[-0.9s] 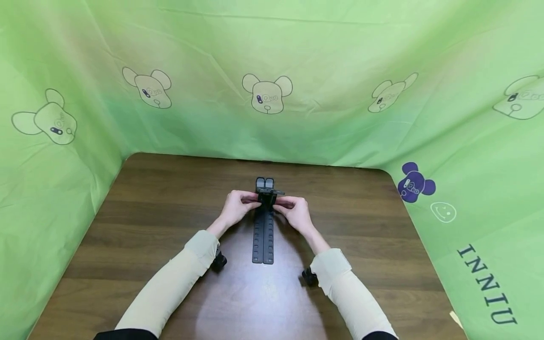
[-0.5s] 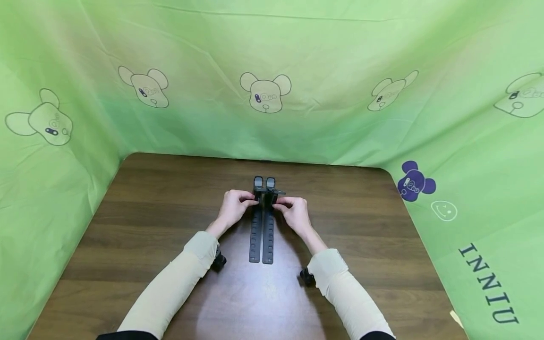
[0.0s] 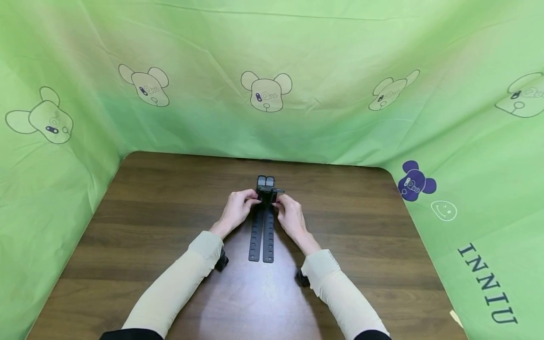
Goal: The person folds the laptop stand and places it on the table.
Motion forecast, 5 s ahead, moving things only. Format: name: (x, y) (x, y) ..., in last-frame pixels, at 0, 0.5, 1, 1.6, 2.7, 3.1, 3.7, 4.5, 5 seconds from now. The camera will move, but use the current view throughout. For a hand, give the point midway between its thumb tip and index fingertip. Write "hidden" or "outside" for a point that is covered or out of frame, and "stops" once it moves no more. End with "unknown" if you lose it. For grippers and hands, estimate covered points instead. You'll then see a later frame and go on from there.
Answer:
black folding laptop stand: (264, 213) (264, 212) (264, 212) (264, 211) (265, 202) stops
left hand: (273, 201) (271, 199) (271, 198) (273, 183) (279, 168) (278, 160) (278, 158) (277, 171) (279, 173)
right hand: (289, 203) (289, 202) (291, 202) (294, 188) (298, 175) (297, 159) (296, 157) (295, 173) (290, 174)

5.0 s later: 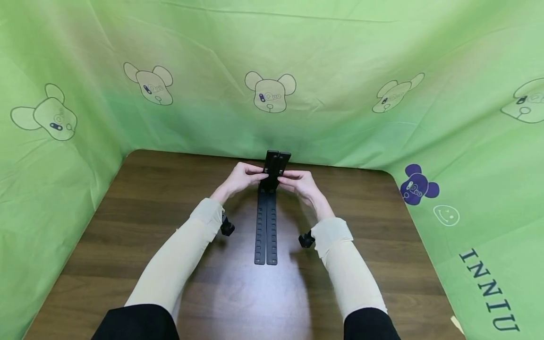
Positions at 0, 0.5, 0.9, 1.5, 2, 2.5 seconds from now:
black folding laptop stand: (269, 199) (268, 208) (268, 215) (269, 221) stops
left hand: (281, 173) (280, 183) (281, 195) (279, 206) (278, 211) (276, 210)
right hand: (292, 175) (294, 185) (291, 195) (290, 207) (290, 211) (290, 212)

